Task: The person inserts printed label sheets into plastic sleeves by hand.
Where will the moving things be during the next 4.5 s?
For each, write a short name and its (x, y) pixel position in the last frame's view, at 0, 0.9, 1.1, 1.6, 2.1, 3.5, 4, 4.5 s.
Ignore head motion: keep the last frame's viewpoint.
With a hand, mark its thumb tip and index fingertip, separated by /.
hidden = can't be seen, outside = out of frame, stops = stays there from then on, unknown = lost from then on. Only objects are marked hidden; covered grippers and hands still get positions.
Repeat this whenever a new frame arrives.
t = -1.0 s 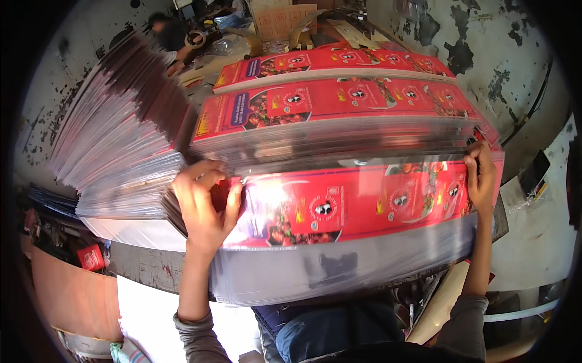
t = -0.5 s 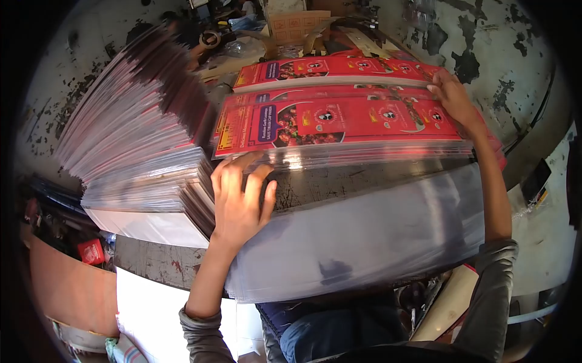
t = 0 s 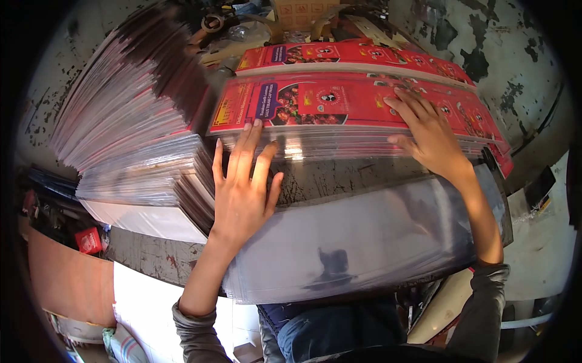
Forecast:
red label sheet in clear sleeve: (362, 103) (356, 93) stops
red printed label sheet: (351, 54) (351, 54) (349, 52) (352, 51) (366, 36) (429, 176) (451, 133) hidden
clear plastic sleeve: (364, 239) (364, 239) (364, 239) (364, 239) (364, 239) (364, 239) (381, 245) (372, 248)
left hand: (275, 174)/(272, 146) (271, 174)/(270, 143) (275, 174)/(272, 141) (276, 175)/(273, 142) (275, 172)/(272, 146) (284, 223)/(273, 202) (274, 220)/(273, 216) (266, 225)/(277, 219)
right hand: (388, 139)/(392, 99) (361, 56)/(370, 41) (360, 56)/(372, 40) (360, 57)/(376, 40) (380, 35)/(400, 18) (449, 144)/(466, 152) (461, 133)/(484, 120) unknown

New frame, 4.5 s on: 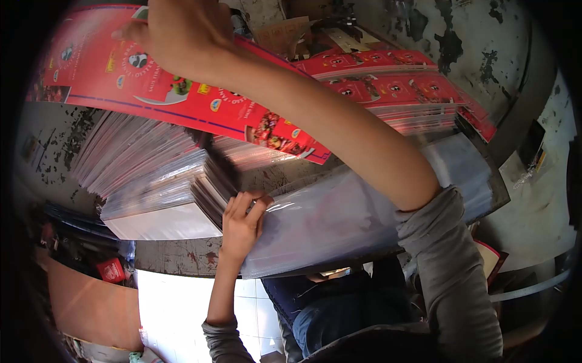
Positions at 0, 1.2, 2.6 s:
red printed label sheet: (114, 65) (360, 147) (359, 147)
clear plastic sleeve: (350, 218) (341, 216) (335, 214)
left hand: (262, 210)/(268, 202) (262, 202)/(235, 175) (243, 194)/(232, 185)
right hand: (127, 40)/(153, 34) (375, 133)/(387, 120) (381, 136)/(395, 120)

